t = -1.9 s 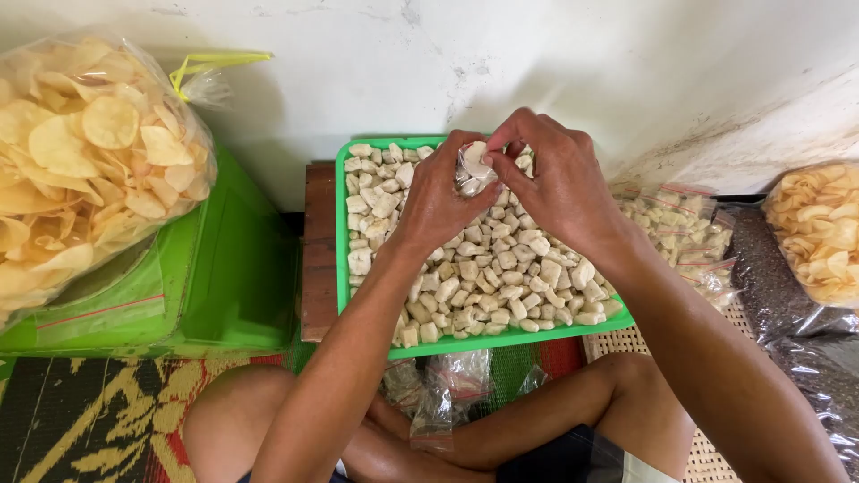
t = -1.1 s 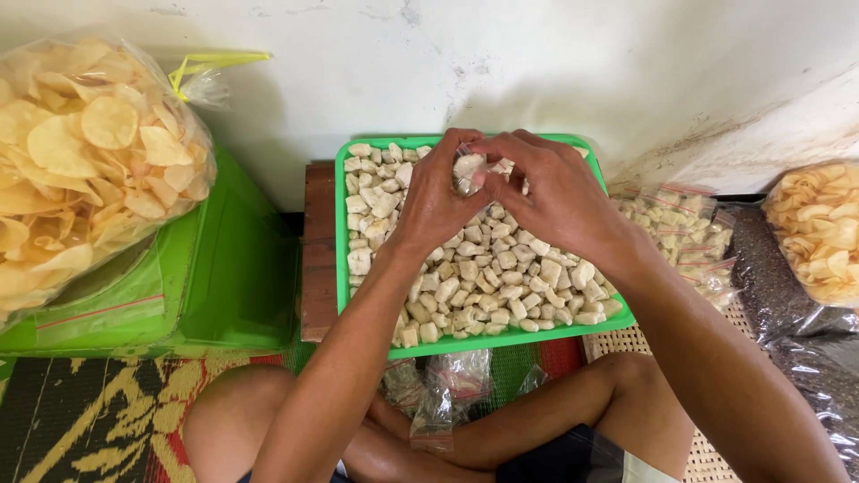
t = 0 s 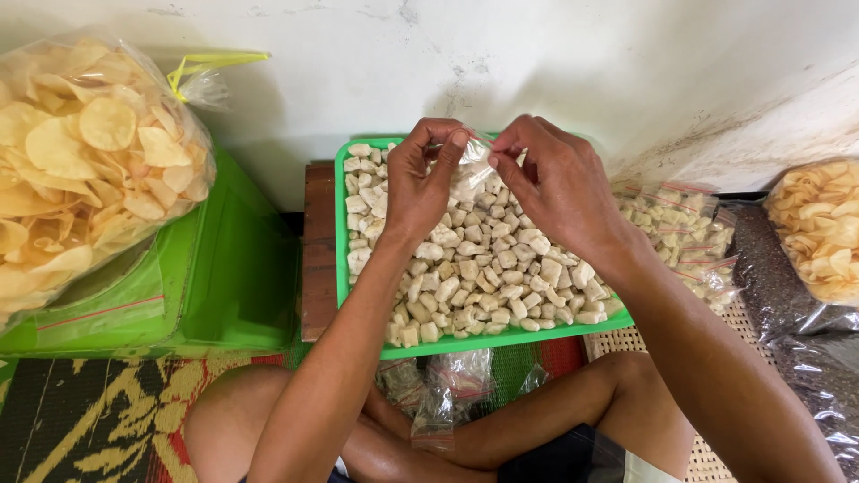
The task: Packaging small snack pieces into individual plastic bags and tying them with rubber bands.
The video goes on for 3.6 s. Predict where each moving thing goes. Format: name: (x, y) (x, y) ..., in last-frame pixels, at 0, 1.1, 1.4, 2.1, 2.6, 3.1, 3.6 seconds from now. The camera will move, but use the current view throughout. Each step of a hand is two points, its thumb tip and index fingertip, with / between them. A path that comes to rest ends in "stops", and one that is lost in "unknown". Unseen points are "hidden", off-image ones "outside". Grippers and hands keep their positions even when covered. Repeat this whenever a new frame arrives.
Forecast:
small clear zip bag of snack pieces: (470, 169) (472, 170) (468, 165) (481, 172) (483, 179) stops
left hand: (461, 135)/(470, 141) (470, 139)/(468, 139) (455, 130)/(453, 129) (481, 148)/(471, 143) (490, 157)/(476, 147) stops
right hand: (500, 159)/(498, 150) (506, 165)/(502, 164) (511, 159)/(515, 144) (507, 157)/(513, 143) (502, 162)/(508, 153) stops

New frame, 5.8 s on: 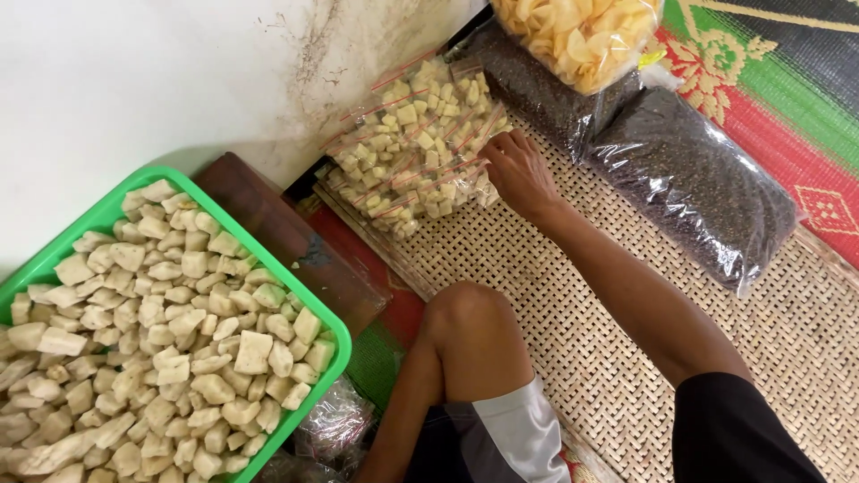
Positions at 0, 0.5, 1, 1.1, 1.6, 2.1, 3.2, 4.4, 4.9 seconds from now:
small clear zip bag of snack pieces: (489, 164) (482, 161) (468, 154) stops
small clear zip bag with red seal: outside outside outside outside outside outside (359, 438) (7, 419) (74, 366)
right hand: (490, 163)/(486, 158) (486, 168)/(478, 166) (452, 167)/(444, 162) (416, 171)/(405, 163) (86, 359)/(74, 356) (127, 372)/(122, 364) (116, 373)/(107, 369) (47, 377)/(52, 379) (70, 354)/(53, 350)

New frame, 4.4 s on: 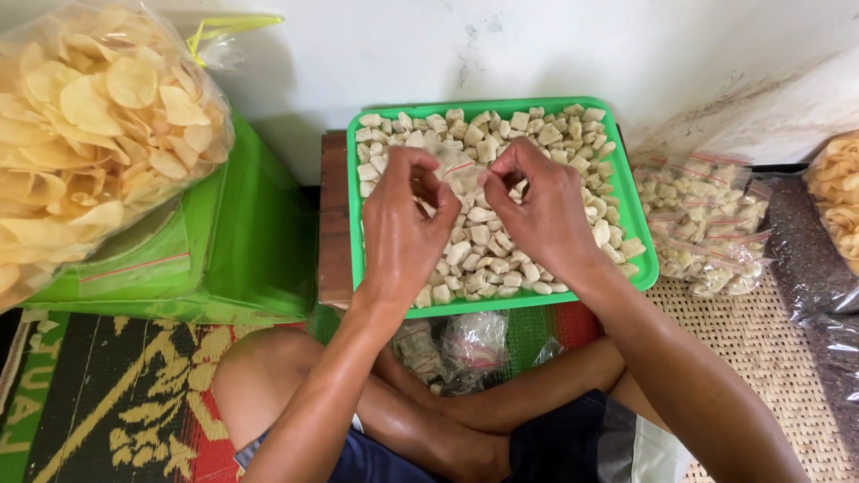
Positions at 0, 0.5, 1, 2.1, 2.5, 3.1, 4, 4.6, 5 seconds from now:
small clear zip bag with red seal: (460, 181) (486, 182) (459, 141) (385, 126) (381, 130) (469, 133) (476, 141) (481, 143) (478, 136)
handful of pale snack pieces: hidden hidden hidden hidden hidden (511, 194) (505, 120) (516, 110) (497, 112)
left hand: (440, 189)/(433, 164) (492, 204)/(493, 144) (490, 154)/(458, 92) (428, 122)/(377, 73) (424, 113)/(371, 69) (495, 143)/(463, 67) (498, 155)/(479, 90) (506, 168)/(483, 96) (507, 158)/(475, 90)
right hand: (491, 177)/(495, 180) (511, 175)/(502, 165) (497, 228)/(503, 167) (436, 239)/(434, 197) (402, 230)/(414, 194) (494, 231)/(486, 191) (516, 144)/(499, 143) (514, 130)/(497, 116) (493, 123)/(469, 96)

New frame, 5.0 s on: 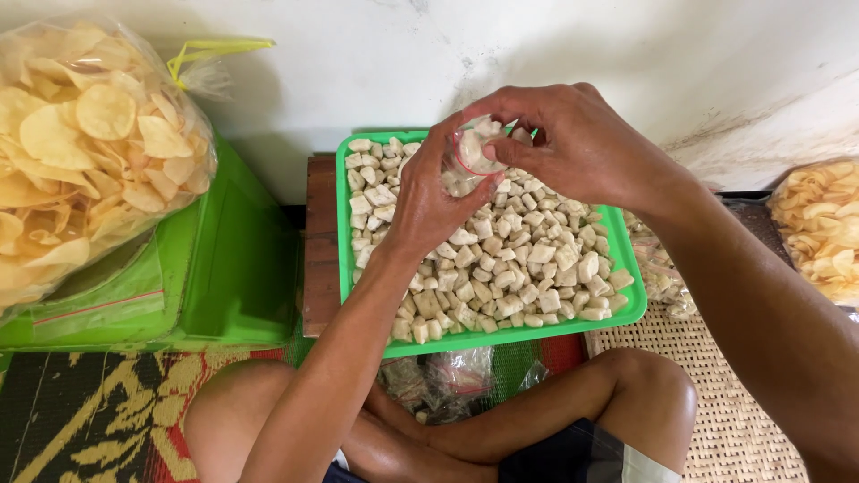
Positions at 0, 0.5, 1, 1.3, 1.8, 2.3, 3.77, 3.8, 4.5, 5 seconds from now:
small clear zip bag with red seal: (472, 158) (473, 158) (473, 158) (471, 162) (467, 170) (461, 175) (457, 165) (458, 166) (478, 169) (458, 170)
left hand: (500, 181)/(471, 111) (501, 181)/(470, 106) (502, 182)/(467, 104) (503, 184)/(469, 107) (499, 180)/(477, 107) (496, 184)/(477, 105) (487, 173)/(468, 127) (488, 175)/(469, 127) (511, 188)/(481, 126) (494, 175)/(472, 131)
right hand: (490, 148)/(466, 119) (489, 141)/(484, 135) (497, 128)/(500, 119) (496, 145)/(498, 139) (490, 154)/(479, 155) (472, 177)/(473, 176) (491, 161)/(489, 150) (488, 165)/(486, 154) (495, 147)/(504, 145) (473, 184)/(465, 168)

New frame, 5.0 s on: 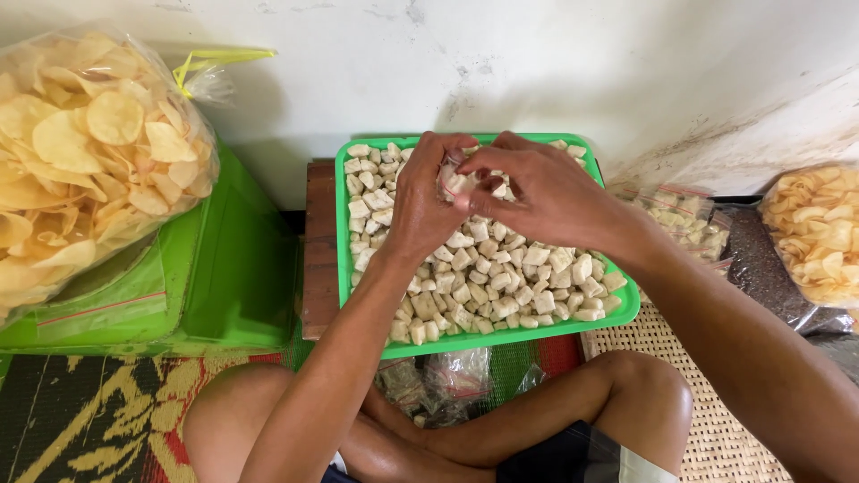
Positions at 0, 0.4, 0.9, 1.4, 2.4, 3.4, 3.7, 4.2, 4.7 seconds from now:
small clear zip bag with red seal: (459, 180) (476, 165) (475, 178) (488, 147) (479, 167) (479, 171) (479, 172) (473, 167) (481, 172)
left hand: (493, 185)/(473, 143) (466, 161)/(466, 110) (463, 146)/(462, 145) (503, 186)/(466, 116) (479, 190)/(467, 162) (482, 196)/(470, 172) (477, 192)/(476, 159) (488, 187)/(474, 166) (507, 200)/(483, 153)
right hand: (474, 192)/(467, 178) (501, 169)/(488, 146) (505, 180)/(488, 175) (515, 153)/(507, 156) (534, 158)/(522, 140) (512, 152)/(499, 136) (506, 163)/(503, 144) (502, 159)/(496, 152) (505, 159)/(509, 151)

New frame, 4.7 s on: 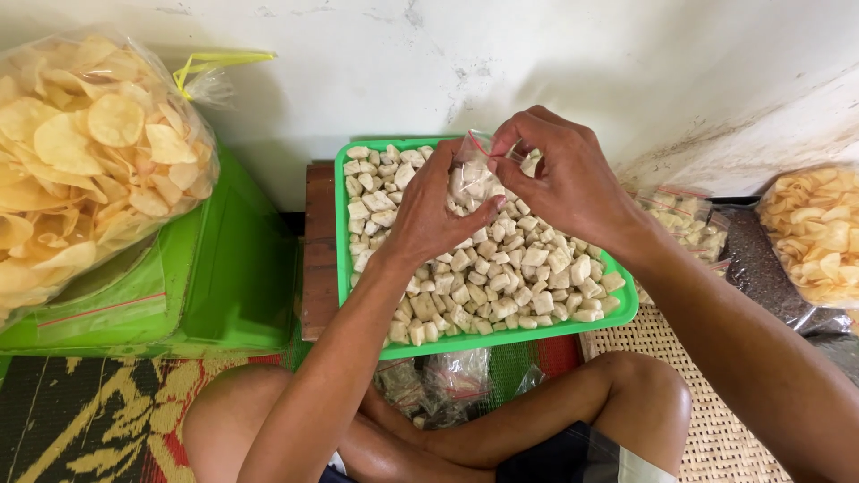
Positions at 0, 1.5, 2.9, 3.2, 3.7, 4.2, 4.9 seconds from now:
left hand: (500, 202)/(476, 156) (473, 191)/(464, 159) (483, 181)/(469, 158) (485, 182)/(476, 164) (491, 186)/(478, 177) (502, 197)/(476, 168) (498, 200)/(473, 172)
right hand: (497, 161)/(501, 153) (503, 171)/(494, 154) (524, 143)/(533, 129) (512, 159)/(514, 149) (491, 164)/(485, 163) (493, 177)/(497, 156) (496, 187)/(481, 198)

